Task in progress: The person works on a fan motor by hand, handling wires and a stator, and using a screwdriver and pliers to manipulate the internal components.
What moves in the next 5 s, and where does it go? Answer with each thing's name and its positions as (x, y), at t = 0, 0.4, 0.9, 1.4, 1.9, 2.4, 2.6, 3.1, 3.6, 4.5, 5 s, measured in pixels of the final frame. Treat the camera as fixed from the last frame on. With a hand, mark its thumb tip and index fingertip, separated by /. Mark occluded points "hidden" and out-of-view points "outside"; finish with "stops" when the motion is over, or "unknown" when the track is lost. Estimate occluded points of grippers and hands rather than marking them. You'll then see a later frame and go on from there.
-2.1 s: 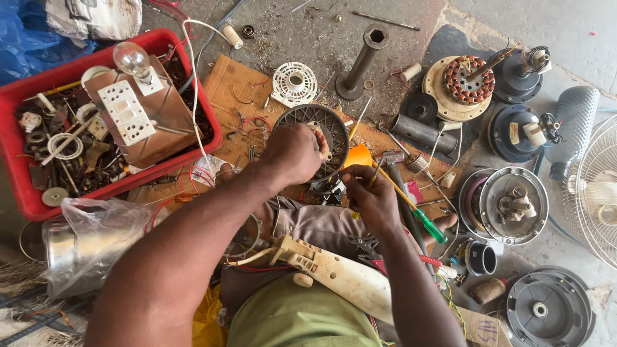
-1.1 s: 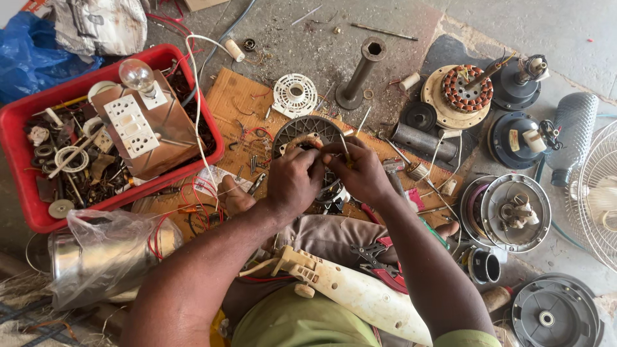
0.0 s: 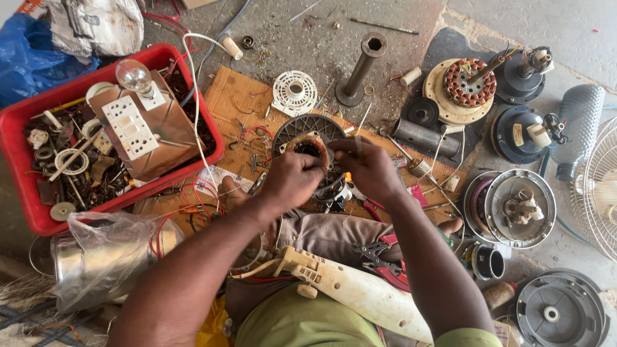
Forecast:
dark red-handled wire cutter: (380, 257) (380, 257) (380, 257) (380, 257) (380, 257) (380, 257) (380, 257) (391, 252) (420, 213) (322, 208) (324, 207)
small yellow screwdriver: (358, 154) (363, 171) (350, 193) (352, 189) (348, 195) (390, 201) (377, 209) stops
thin white binding string: hidden hidden (251, 199) (241, 207) (260, 203) (268, 192) (267, 195) (245, 194) stops
left hand: (322, 171)/(324, 177) (323, 172)/(328, 173) (321, 189)/(321, 197) (307, 171)/(314, 170) (320, 168)/(319, 172) (311, 176)/(315, 175) (311, 180)/(313, 179) (299, 178)/(299, 177) (300, 179)/(299, 180) (301, 177)/(304, 179) (297, 176)/(303, 172)
right hand: (337, 155)/(330, 146) (330, 176)/(330, 168) (342, 167)/(336, 167) (337, 174)/(335, 176) (324, 177)/(323, 174) (377, 199)/(380, 192) (375, 214)/(377, 192) (393, 268)/(395, 232) (447, 234)/(399, 203) (331, 216)/(314, 210) (337, 213)/(319, 209)

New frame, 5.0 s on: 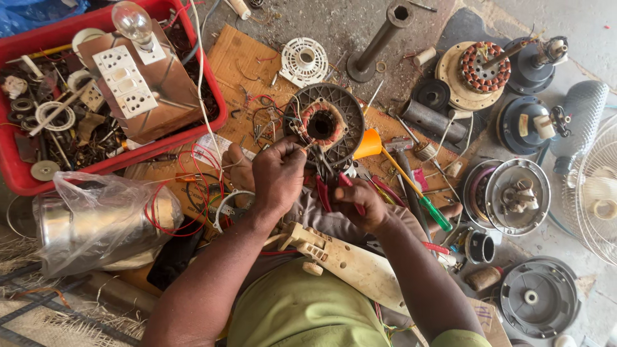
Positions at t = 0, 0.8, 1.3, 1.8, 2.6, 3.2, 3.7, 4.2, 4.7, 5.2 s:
copper-wound fan stator: (322, 124) (322, 124) (322, 124) (322, 124) (314, 128) (276, 110) (327, 118) stops
dark red-handled wire cutter: (331, 183) (325, 178) (371, 220) (393, 238) (393, 238) (393, 238) (393, 238) (393, 238) hidden hidden
thin white binding string: (246, 166) (246, 163) (281, 177) (283, 174) hidden hidden hidden (292, 199) (205, 167) (156, 162)
left hand: (301, 150)/(307, 147) (306, 147)/(312, 146) (294, 161)/(294, 178) (288, 157)/(294, 165) (309, 110)/(305, 85) (277, 100)/(276, 84) (299, 123)/(293, 99) (289, 202)/(291, 196) (173, 164)/(167, 164) outside
right hand: (341, 191)/(321, 186) (333, 181)/(319, 186) (357, 232)/(362, 192) (314, 204)/(319, 141) (275, 241)/(268, 236) unknown

